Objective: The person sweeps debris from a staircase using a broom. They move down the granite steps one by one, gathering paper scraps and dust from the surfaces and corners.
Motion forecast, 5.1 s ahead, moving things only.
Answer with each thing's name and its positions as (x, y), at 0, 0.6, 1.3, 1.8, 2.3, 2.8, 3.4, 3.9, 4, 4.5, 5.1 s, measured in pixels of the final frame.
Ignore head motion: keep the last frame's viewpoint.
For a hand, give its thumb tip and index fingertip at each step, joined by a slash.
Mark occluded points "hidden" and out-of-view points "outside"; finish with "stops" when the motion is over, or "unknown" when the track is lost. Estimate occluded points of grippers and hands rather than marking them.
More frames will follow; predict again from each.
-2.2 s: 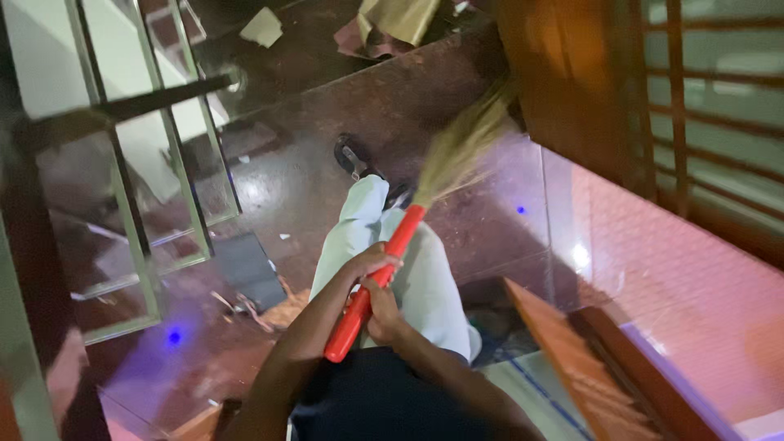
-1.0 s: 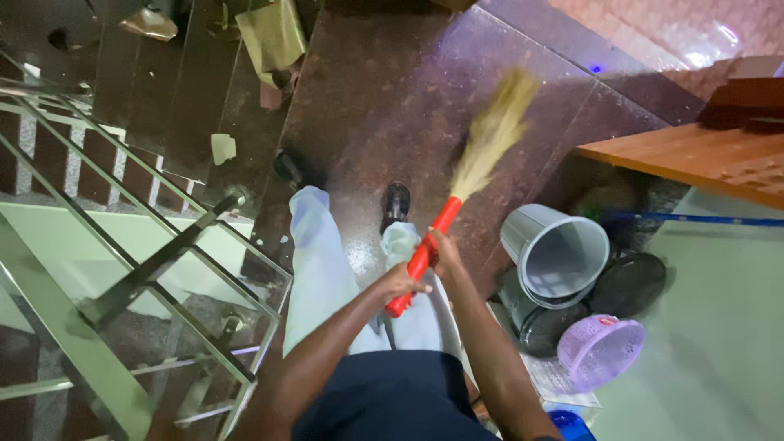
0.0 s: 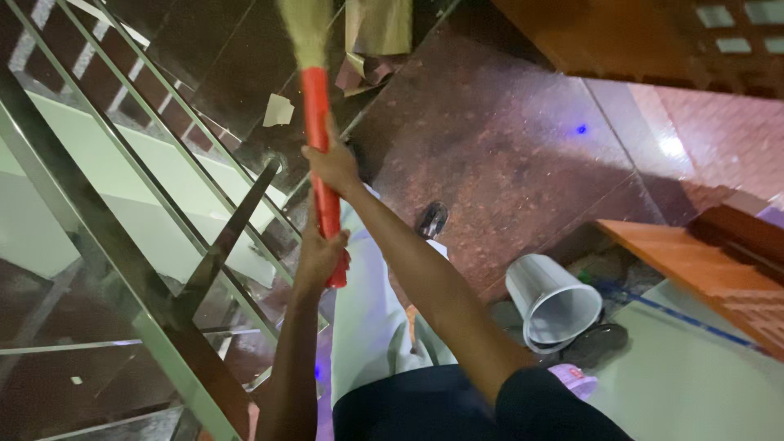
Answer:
grass broom with red handle: (314, 76) (378, 118) (414, 22) (402, 66) (287, 76) outside (305, 17) outside outside outside outside
narrow brown paper strip: hidden hidden (369, 40) (369, 40) (316, 4) outside (272, 36) stops
left hand: (342, 233)/(303, 186) (380, 217)/(364, 174) (414, 165)/(386, 114) (378, 153)/(368, 123) (271, 176)/(259, 150) (262, 129)/(240, 88) (283, 118)/(275, 82) (266, 109)/(254, 59) (283, 109)/(279, 58) (321, 55)/(309, 11) (353, 5)/outside
right hand: (302, 154)/(327, 116) (365, 158)/(392, 132) (391, 97)/(415, 72) (364, 116)/(395, 97) (261, 121)/(289, 109) (262, 65)/(283, 52) (283, 76)/(312, 57) (277, 56)/(311, 40) (309, 59)/(344, 45) (310, 31)/(335, 30) outside

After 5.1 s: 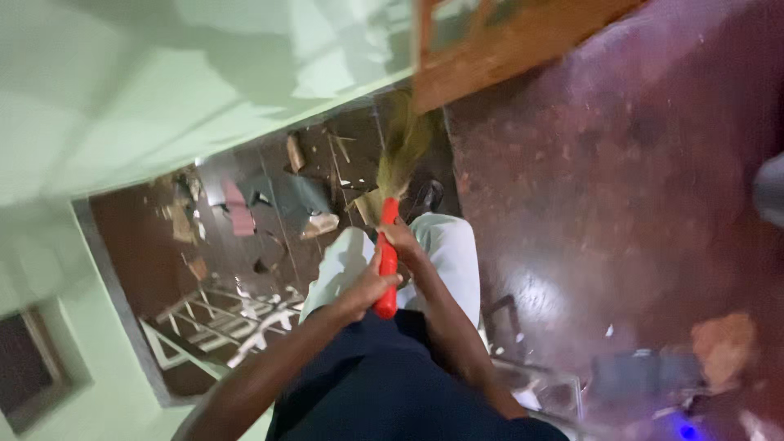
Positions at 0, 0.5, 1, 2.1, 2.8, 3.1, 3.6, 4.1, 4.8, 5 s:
grass broom with red handle: (391, 202) (391, 241) (394, 253) (376, 328) (354, 334) (333, 286) (348, 289) (395, 386) (310, 288) (308, 285)
white paper scrap: (421, 286) (421, 286) (421, 286) (421, 286) (409, 287) (403, 287) (326, 201) stops
left hand: (401, 272)/(377, 239) (391, 328)/(393, 324) (364, 343)/(383, 337) (332, 398)/(341, 406) (293, 359)/(305, 344) (285, 332)/(297, 301) (319, 362)/(321, 347) (337, 434)/(348, 404) (287, 356)/(291, 340) (286, 360)/(286, 340)
right hand: (375, 223)/(377, 217) (381, 256)/(386, 251) (384, 251)/(381, 249) (368, 333)/(366, 333) (336, 313)/(345, 313) (309, 279)/(329, 277) (330, 287)/(346, 276) (372, 387)/(398, 382) (294, 287)/(308, 272) (295, 288)/(316, 268)

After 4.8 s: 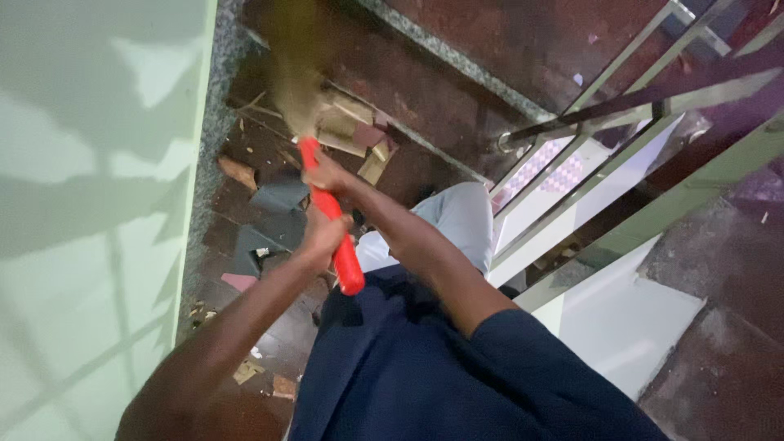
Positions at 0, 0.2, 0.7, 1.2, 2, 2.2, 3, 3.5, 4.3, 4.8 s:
grass broom with red handle: (307, 142) (290, 112) (417, 166) (257, 131) (416, 183) (367, 173) (451, 178) (374, 171) (404, 160) (386, 173)
left hand: (352, 225)/(340, 208) (347, 208)/(327, 194) (411, 231)/(411, 229) (328, 192)/(317, 183) (423, 252)/(416, 246) (395, 241)/(383, 234) (441, 267)/(427, 230) (375, 238)/(371, 227) (421, 241)/(408, 214) (416, 247)/(395, 229)
right hand: (300, 179)/(302, 158) (293, 159)/(297, 124) (404, 181)/(411, 175) (271, 168)/(275, 152) (397, 201)/(401, 198) (355, 198)/(359, 190) (436, 201)/(442, 193) (357, 185)/(365, 176) (401, 183)/(405, 178) (389, 195)/(391, 187)

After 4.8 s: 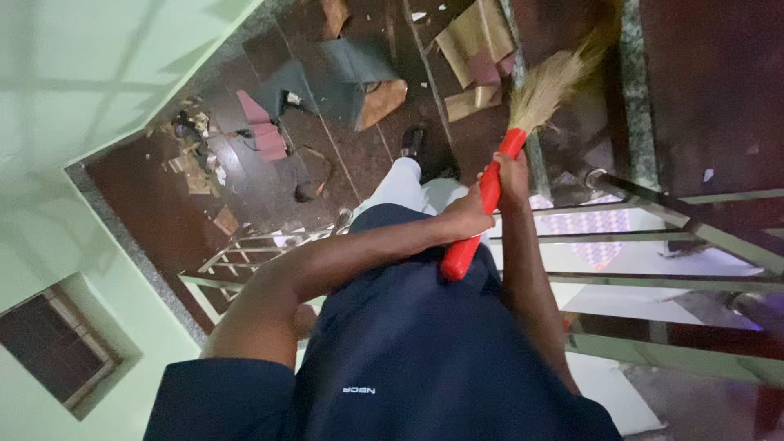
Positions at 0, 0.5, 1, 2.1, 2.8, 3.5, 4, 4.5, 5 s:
grass broom with red handle: (516, 134) (526, 151) (481, 139) (454, 167) (407, 67) (422, 98) (382, 60) (445, 182) (353, 26)
left hand: (490, 223)/(479, 190) (493, 234)/(492, 193) (414, 207)/(422, 162) (378, 186)/(397, 175) (344, 161)/(351, 108) (355, 144)/(363, 133) (324, 160)/(332, 114) (365, 215)/(395, 196) (330, 129)/(335, 99)
right hand: (497, 154)/(503, 148) (504, 160)/(507, 158) (436, 181)/(438, 177) (418, 150)/(443, 162) (372, 90)/(400, 72) (384, 95)/(411, 97) (344, 93)/(387, 81) (416, 167)/(434, 172) (329, 61)/(363, 46)

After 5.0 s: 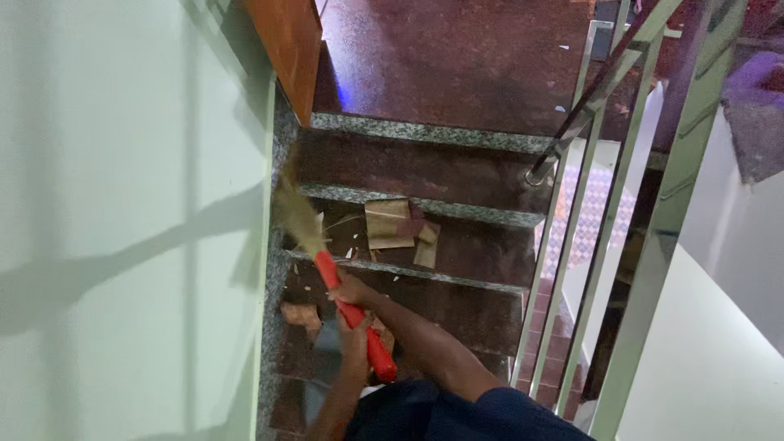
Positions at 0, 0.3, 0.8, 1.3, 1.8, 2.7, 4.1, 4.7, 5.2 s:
grass broom with red handle: (322, 257) (391, 236) (473, 258) (315, 268) (474, 252) (480, 298) (463, 359) (422, 342) (313, 358)
large brown paper piece: (387, 224) (387, 224) (387, 224) (387, 224) (387, 224) (387, 224) (387, 224) (387, 224) (289, 265)
small pink paper scrap: (410, 227) (410, 227) (410, 227) (410, 227) (410, 227) (410, 227) (410, 227) (410, 227) (278, 279)
narrow brown paper strip: (426, 246) (426, 246) (426, 246) (426, 246) (426, 246) (426, 246) (426, 246) (426, 246) (335, 277)
left hand: (371, 316)/(354, 301) (409, 336)/(378, 301) (454, 331)/(453, 305) (372, 317)/(359, 306) (442, 362)/(431, 306) (442, 390)/(439, 344) outside/(436, 396) (416, 423)/(412, 391) (335, 438)/(323, 414)
right hand: (329, 295)/(338, 269) (379, 287)/(395, 257) (448, 286)/(476, 275) (324, 305)/(324, 270) (441, 298)/(460, 281) (445, 330)/(456, 326) (440, 376)/(451, 370) (403, 361)/(418, 350) (315, 394)/(329, 363)

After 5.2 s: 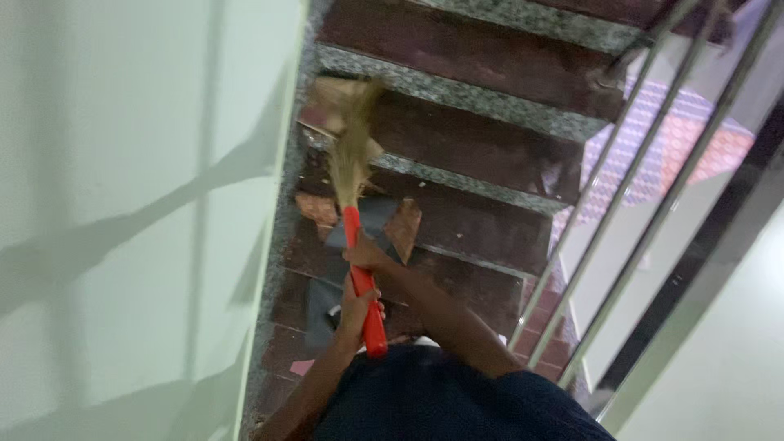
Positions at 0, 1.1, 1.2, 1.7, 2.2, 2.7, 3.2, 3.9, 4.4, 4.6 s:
grass broom with red handle: (350, 211) (443, 206) (414, 204) (375, 204) (528, 123) (544, 158) (388, 148) (405, 139) (395, 178) (396, 194)
large brown paper piece: (331, 102) (351, 99) (351, 99) (353, 102) (374, 109) (374, 109) (353, 104) (348, 120) (336, 115) (330, 129)
small pink paper scrap: (315, 118) (339, 121) (339, 121) (328, 118) (338, 118) (338, 118) (338, 118) (337, 181) stops
narrow brown paper strip: (370, 148) (423, 161) (423, 161) (423, 161) (423, 161) (423, 161) (423, 161) hidden hidden hidden
left hand: (377, 287)/(361, 266) (454, 280)/(444, 257) (433, 274)/(420, 254) (430, 278)/(397, 253) (559, 279)/(515, 217) (536, 238)/(527, 207) (430, 214)/(423, 205) (445, 206)/(427, 186) (435, 236)/(422, 228) (461, 260)/(458, 256)
right hand: (346, 255)/(361, 230) (422, 235)/(431, 227) (398, 232)/(408, 222) (379, 244)/(387, 220) (514, 197)/(519, 164) (515, 188)/(526, 181) (381, 186)/(389, 168) (401, 174)/(405, 164) (392, 217)/(400, 202) (398, 229)/(401, 204)

